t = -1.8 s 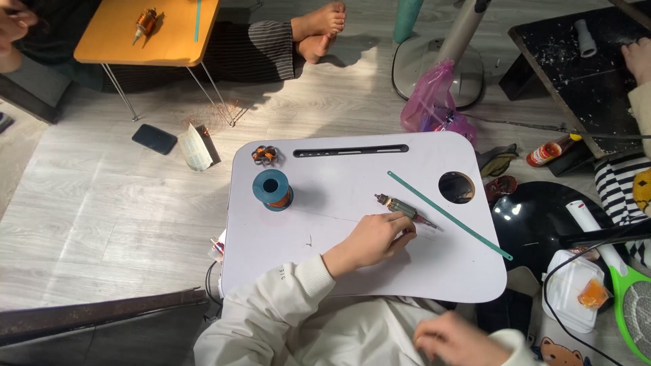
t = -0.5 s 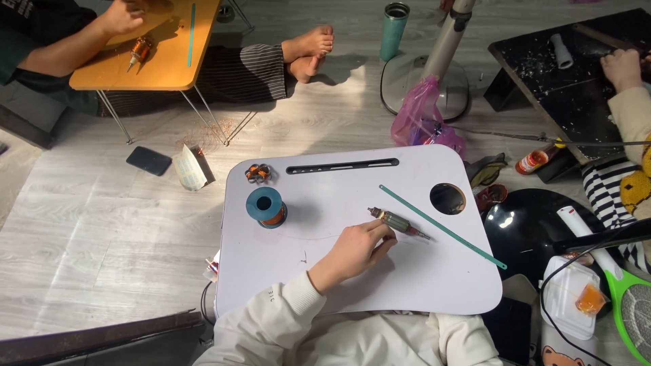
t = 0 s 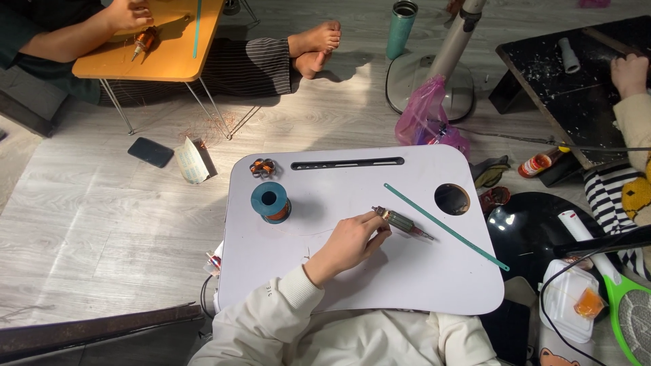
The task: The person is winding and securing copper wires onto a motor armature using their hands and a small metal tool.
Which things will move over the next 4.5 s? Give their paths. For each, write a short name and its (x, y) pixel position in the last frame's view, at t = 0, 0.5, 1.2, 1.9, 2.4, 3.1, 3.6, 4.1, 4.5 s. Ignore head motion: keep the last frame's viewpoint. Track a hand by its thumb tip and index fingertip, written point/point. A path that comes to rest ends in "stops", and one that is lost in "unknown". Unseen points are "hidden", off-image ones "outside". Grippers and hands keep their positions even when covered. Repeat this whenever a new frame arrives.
thin copper wire strand: hidden hidden (398, 235) (400, 244) (408, 249) (402, 241) (409, 250) (414, 248) (408, 231)
left hand: (386, 232)/(386, 231) (386, 235)/(386, 229) (387, 239)/(385, 237) (393, 243)/(389, 242) (400, 241)/(395, 243) (392, 237)/(391, 239) (397, 245)/(395, 245) (405, 252)/(402, 244) (403, 244)/(404, 238)

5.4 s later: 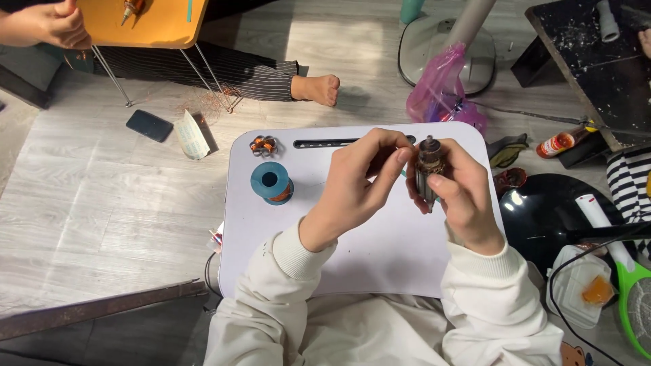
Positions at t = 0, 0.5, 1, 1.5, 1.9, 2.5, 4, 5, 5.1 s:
metal motor armature: (429, 173) (414, 177) (416, 177) (424, 186) (422, 183) (457, 206) (447, 222) (409, 183) (407, 182)
thin copper wire strand: (413, 150) (393, 164) (391, 179) (390, 179) (390, 176) (409, 184) (409, 175) (395, 171) (394, 170)
left hand: (405, 148)/(412, 149) (383, 163)/(387, 160) (380, 173)/(387, 174) (377, 180)/(376, 174) (376, 175)/(376, 169) (398, 182)/(398, 175) (386, 167)/(401, 168) (378, 161)/(392, 166) (377, 160)/(391, 165)
right hand: (431, 174)/(412, 155) (430, 176)/(391, 144) (405, 181)/(388, 155) (398, 191)/(394, 158) (400, 181)/(406, 153) (415, 190)/(418, 182) (420, 187)/(419, 180) (399, 192)/(411, 154) (396, 194)/(411, 157)

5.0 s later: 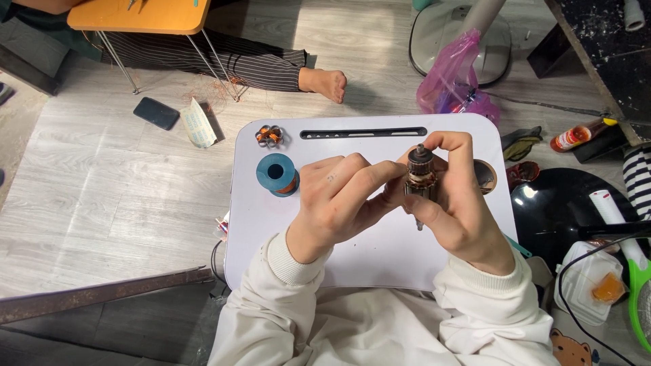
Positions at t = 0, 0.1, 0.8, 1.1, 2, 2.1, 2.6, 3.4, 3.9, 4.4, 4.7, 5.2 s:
metal motor armature: (420, 183) (417, 182) (431, 188) (431, 190) (434, 192) (431, 191) (433, 192) (425, 190) (427, 198) (423, 198) (425, 195) (451, 195)
left hand: (388, 159)/(403, 165) (386, 158)/(401, 164) (392, 166)/(400, 163) (395, 168)/(397, 164) (395, 177)/(398, 169) (394, 177)/(396, 168) (395, 180)/(394, 172) (394, 173)/(389, 167) (390, 172)/(392, 164) (398, 174)/(394, 164) (385, 171)/(388, 165) (397, 181)/(401, 173)
right hand: (409, 191)/(422, 152) (405, 193)/(423, 154) (400, 198)/(434, 159) (401, 205)/(437, 161) (397, 193)/(436, 166) (395, 196)/(431, 165) (403, 191)/(433, 169) (405, 203)/(418, 162) (438, 180)/(407, 166) (431, 179)/(399, 165) (434, 173)/(399, 162) (417, 197)/(414, 173)

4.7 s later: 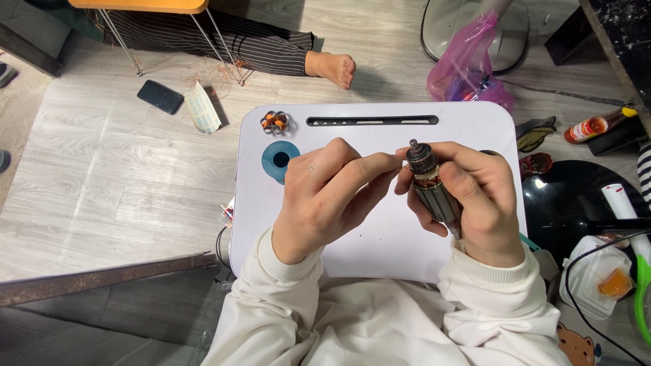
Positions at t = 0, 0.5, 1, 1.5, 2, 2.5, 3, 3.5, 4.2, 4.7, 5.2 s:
metal motor armature: (432, 191) (460, 191) (465, 199) (472, 200) (466, 206) (470, 208) (459, 224) (465, 227) (430, 199) (438, 199) (445, 201)
thin copper wire strand: (404, 163) (416, 174) (423, 181) (425, 185) (422, 183) (424, 187) (415, 178) (415, 176) (414, 175) (417, 177) (419, 180)
left hand: (390, 165)/(394, 160) (403, 176)/(408, 169) (410, 176)/(419, 179) (409, 175)/(417, 183) (407, 183)/(415, 175) (409, 176)/(423, 183) (396, 167)/(412, 175) (394, 163)/(409, 172) (406, 174)/(406, 168) (407, 180)/(407, 169) (412, 184)/(410, 172)
right hand: (442, 169)/(405, 156) (423, 193)/(421, 168) (428, 180)/(429, 177) (434, 181)/(438, 187) (429, 193)/(433, 178) (431, 183)/(433, 189) (423, 200)/(426, 192) (429, 202)/(422, 190) (437, 221)/(408, 135) (451, 212)/(403, 139) (461, 200)/(401, 148)

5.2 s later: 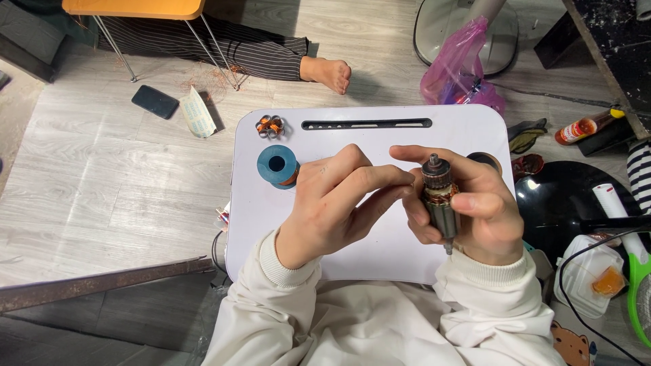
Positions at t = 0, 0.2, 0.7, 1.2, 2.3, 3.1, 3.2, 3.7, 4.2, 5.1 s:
metal motor armature: (440, 201) (447, 202) (445, 203) (441, 202) (450, 205) (441, 208) (443, 206) (446, 215) (446, 189) (458, 183)
left hand: (409, 184)/(406, 173) (409, 180)/(403, 171) (409, 179)/(406, 171) (409, 177)/(407, 168) (404, 176)/(412, 170) (390, 165)/(417, 157) (392, 168)/(418, 160) (406, 178)/(417, 177) (401, 169)/(412, 170) (410, 172)/(417, 174)
right hand: (456, 200)/(397, 150) (460, 179)/(393, 154) (459, 181)/(390, 157) (452, 184)/(393, 148) (413, 190)/(423, 181) (403, 177)/(414, 173) (405, 172)/(415, 169) (426, 175)/(423, 180) (414, 179)/(411, 181) (419, 176)/(416, 186)

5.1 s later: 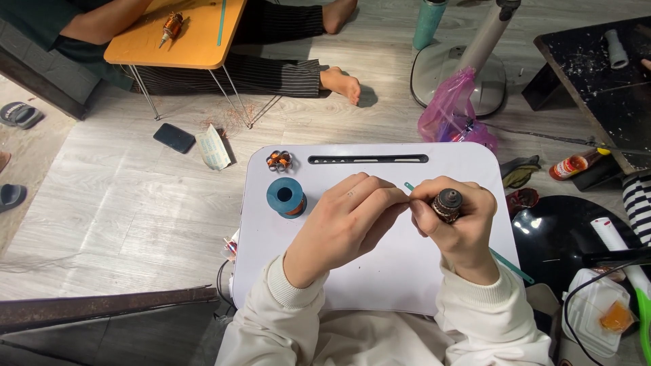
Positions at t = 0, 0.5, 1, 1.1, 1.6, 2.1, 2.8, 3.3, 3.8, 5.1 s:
metal motor armature: (447, 206) (456, 214) (449, 206) (436, 210) (418, 219) stops
left hand: (403, 196)/(408, 197) (395, 198)/(402, 198) (393, 193)/(402, 191) (390, 189)/(399, 188) (392, 190)/(399, 192) (394, 191)/(401, 195) (394, 191)/(398, 195) (393, 189)/(399, 194) (390, 191)/(400, 195) (386, 191)/(399, 194)
right hand: (412, 200)/(410, 210) (421, 198)/(422, 212) (424, 198)/(421, 192) (430, 205)/(432, 179) (423, 221)/(422, 182) (419, 222)/(419, 183) (424, 221)/(412, 186) (423, 221)/(412, 186) (420, 221)/(413, 185) (417, 222)/(414, 187)

